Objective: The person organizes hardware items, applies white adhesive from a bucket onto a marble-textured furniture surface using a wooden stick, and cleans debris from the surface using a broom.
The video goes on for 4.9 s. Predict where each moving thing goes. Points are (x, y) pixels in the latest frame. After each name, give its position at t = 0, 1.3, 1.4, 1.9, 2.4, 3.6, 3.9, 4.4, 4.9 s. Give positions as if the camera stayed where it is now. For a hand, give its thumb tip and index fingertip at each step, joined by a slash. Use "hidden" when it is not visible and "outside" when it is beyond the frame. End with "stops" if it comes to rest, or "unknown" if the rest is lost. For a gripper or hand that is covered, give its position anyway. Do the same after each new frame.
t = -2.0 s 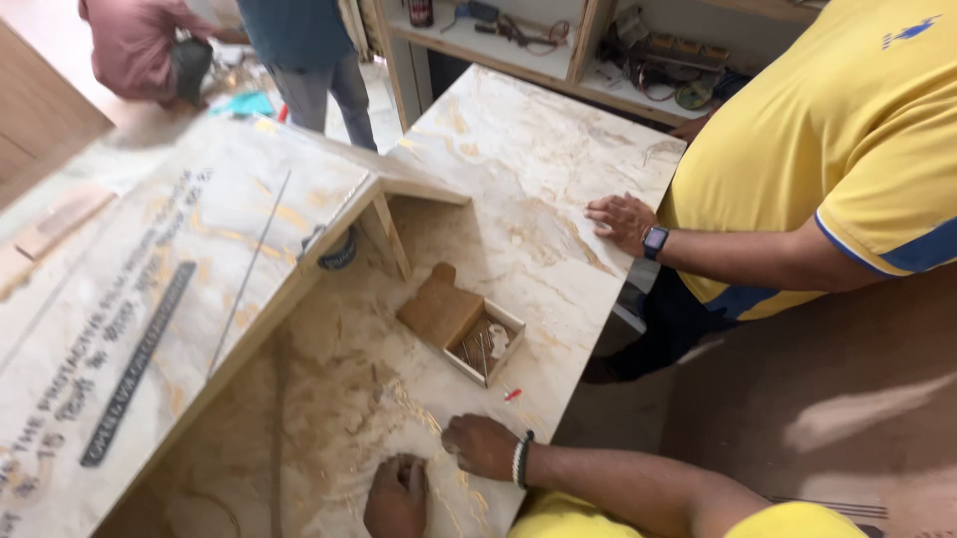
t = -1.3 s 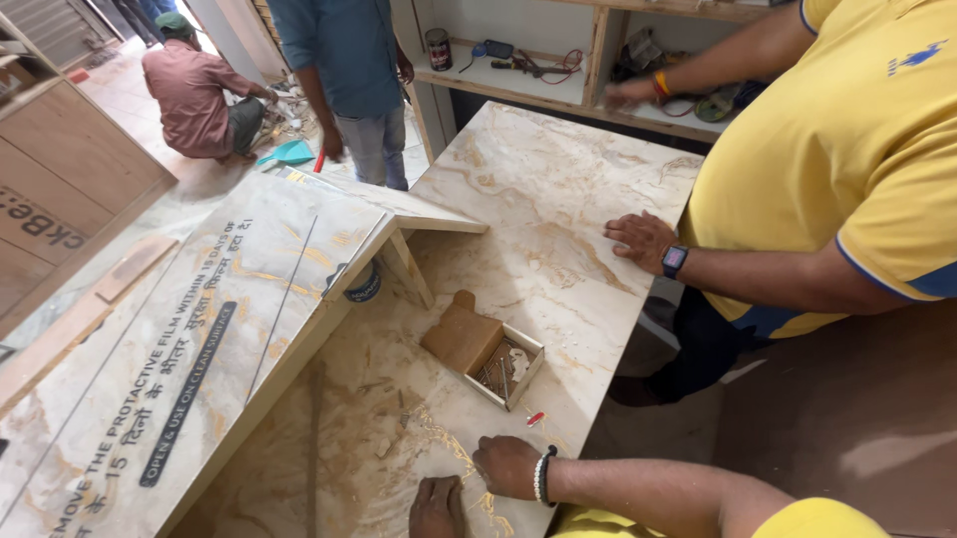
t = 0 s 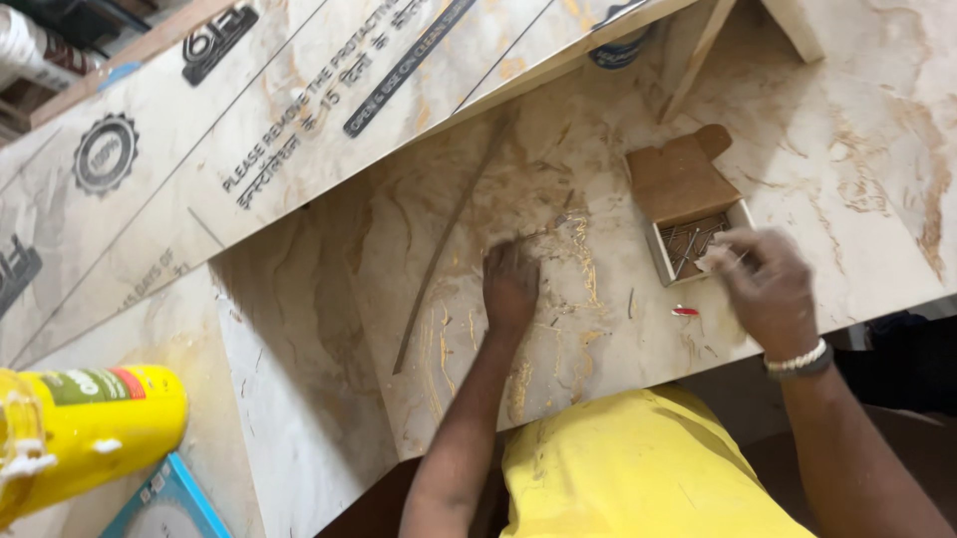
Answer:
small clear plastic bag: (721, 259) hidden hidden (716, 371) (716, 371) (716, 371) (716, 371) (716, 371) hidden
left hand: (538, 264)/(520, 234) (553, 285)/(496, 245) (554, 279)/(507, 233) (510, 320)/(453, 295) (505, 294)/(464, 268) (502, 284)/(488, 277) (505, 283)/(494, 276) (624, 313)/(573, 250) (543, 291)/(491, 255)
right hand: (704, 260)/(715, 247) (526, 217)/(523, 187) (531, 254)/(523, 230) (570, 337)/(602, 268) (490, 290)/(478, 239) (561, 276)/(568, 270) (605, 219)/(602, 220) (715, 194)/(722, 194) (636, 355)/(652, 318)

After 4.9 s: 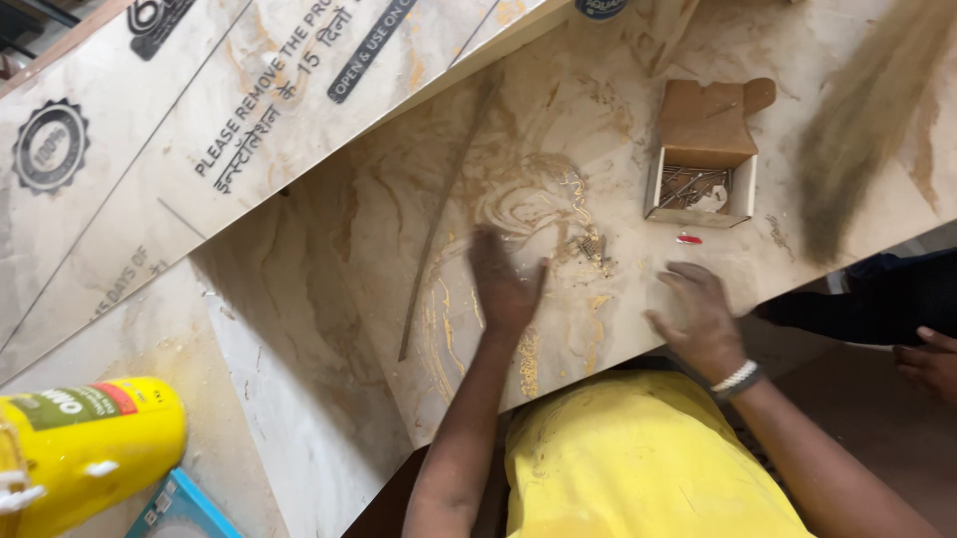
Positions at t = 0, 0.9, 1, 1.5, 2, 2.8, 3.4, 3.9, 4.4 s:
long thin brown strip: (438, 217) (438, 217) (438, 217) (438, 217) (438, 217) (438, 217) (438, 217) (412, 313) hidden
small clear plastic bag: hidden hidden hidden hidden hidden (723, 175) (759, 171) hidden hidden
left hand: (545, 259)/(488, 225) (536, 269)/(515, 251) (535, 269)/(516, 252) (534, 269)/(521, 255) (536, 269)/(524, 256) (538, 268)/(526, 257) (532, 270)/(521, 257) (476, 277)/(476, 268) outside
right hand: (648, 314)/(661, 275) (548, 241)/(561, 234) (550, 241)/(563, 236) (555, 250)/(568, 244) (615, 203)/(614, 217) (781, 102)/(763, 135) (848, 131)/(803, 152) (643, 250)/(642, 263) (628, 258)/(632, 262)

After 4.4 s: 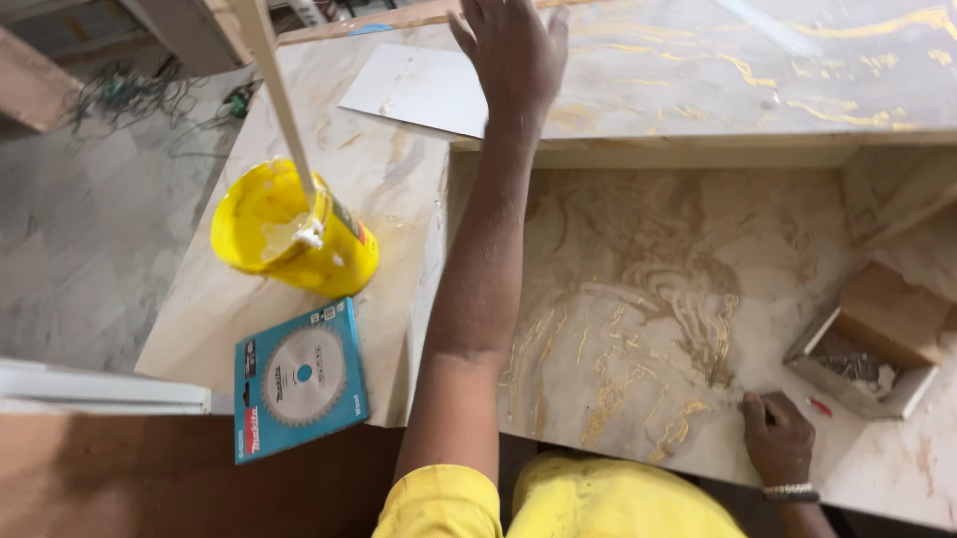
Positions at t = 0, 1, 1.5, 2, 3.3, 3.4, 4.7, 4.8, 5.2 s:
white rectangular laminate piece: (419, 90) (408, 33) hidden hidden hidden hidden hidden hidden hidden
left hand: (563, 1)/outside (512, 53)/(434, 53) (529, 23)/(465, 7) (339, 448)/(420, 437) (592, 412)/(580, 394) (599, 411)/(585, 393) (550, 464)/(536, 411) (518, 493)/(516, 420) (279, 359)/(211, 300)
right hand: (750, 396)/(750, 403) (738, 376)/(738, 387) (757, 355)/(749, 371) (688, 322)/(683, 337) outside outside (771, 347)/(758, 341) (719, 337)/(719, 331) (652, 365)/(665, 355)

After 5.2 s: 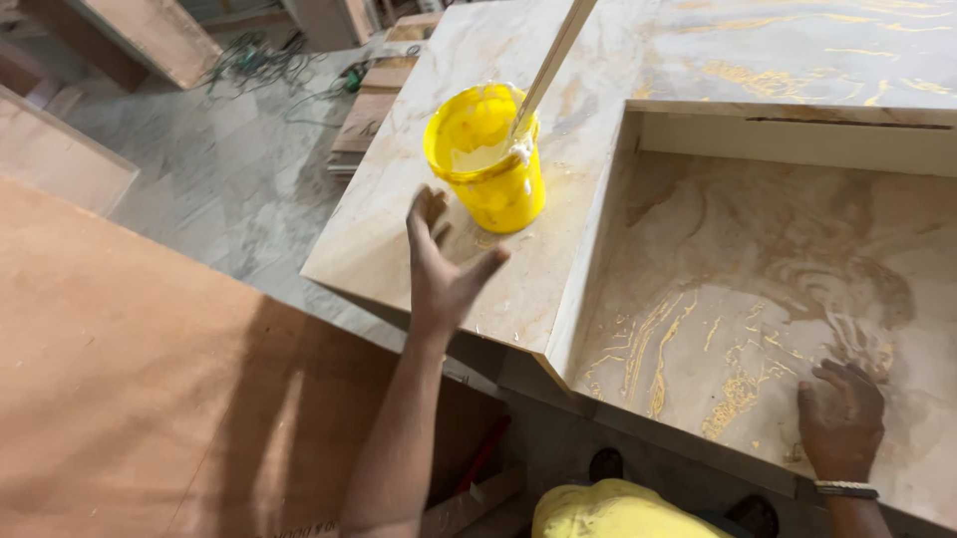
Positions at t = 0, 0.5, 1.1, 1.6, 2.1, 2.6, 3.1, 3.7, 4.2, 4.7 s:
yellow adhesive bucket with wooden stick: (486, 157) (499, 156) (547, 274) (703, 345) (690, 361) (693, 360) (695, 361) (699, 364) (661, 394) (620, 417)
small red bit: outside outside outside (934, 471) hidden hidden hidden hidden hidden hidden
left hand: (496, 249)/(431, 185) (531, 197)/(500, 136) (567, 358)/(539, 292) (732, 395)/(702, 343) (720, 413)/(699, 362) (720, 412)/(699, 359) (724, 412)/(704, 359) (729, 411)/(709, 360) (680, 455)/(673, 421) (627, 475)/(628, 419)
right hand: (797, 385)/(814, 378) (820, 463)/(817, 454) (909, 496)/outside (792, 465)/(839, 445) (895, 454)/(904, 456) (860, 473)/(864, 471) (849, 481)/(863, 476) (901, 469)/(924, 463) (814, 474)/(839, 439) (891, 493)/(912, 477)

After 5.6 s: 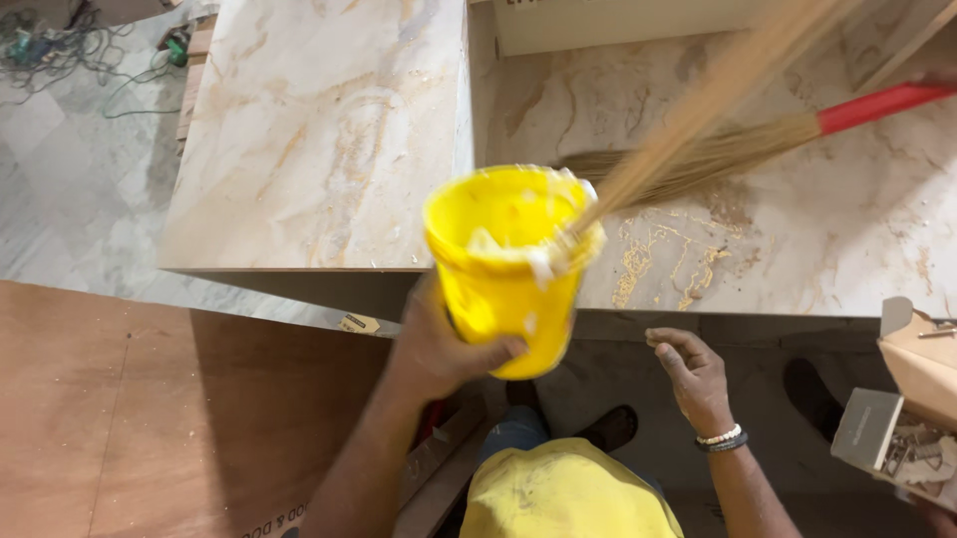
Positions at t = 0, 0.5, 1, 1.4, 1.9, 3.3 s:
yellow adhesive bucket with wooden stick: (511, 269) (329, 103) (321, 117) (331, 105) (331, 100) (320, 93)
left hand: (526, 343)/(501, 263) (352, 164)/(314, 109) (367, 183)/(306, 123) (386, 176)/(317, 121) (387, 170)/(324, 118) (376, 164)/(328, 107)
right hand: (661, 348)/(655, 336) (517, 385)/(504, 322) (860, 210)/(898, 153) (698, 312)/(697, 278) (662, 360)/(656, 357) outside

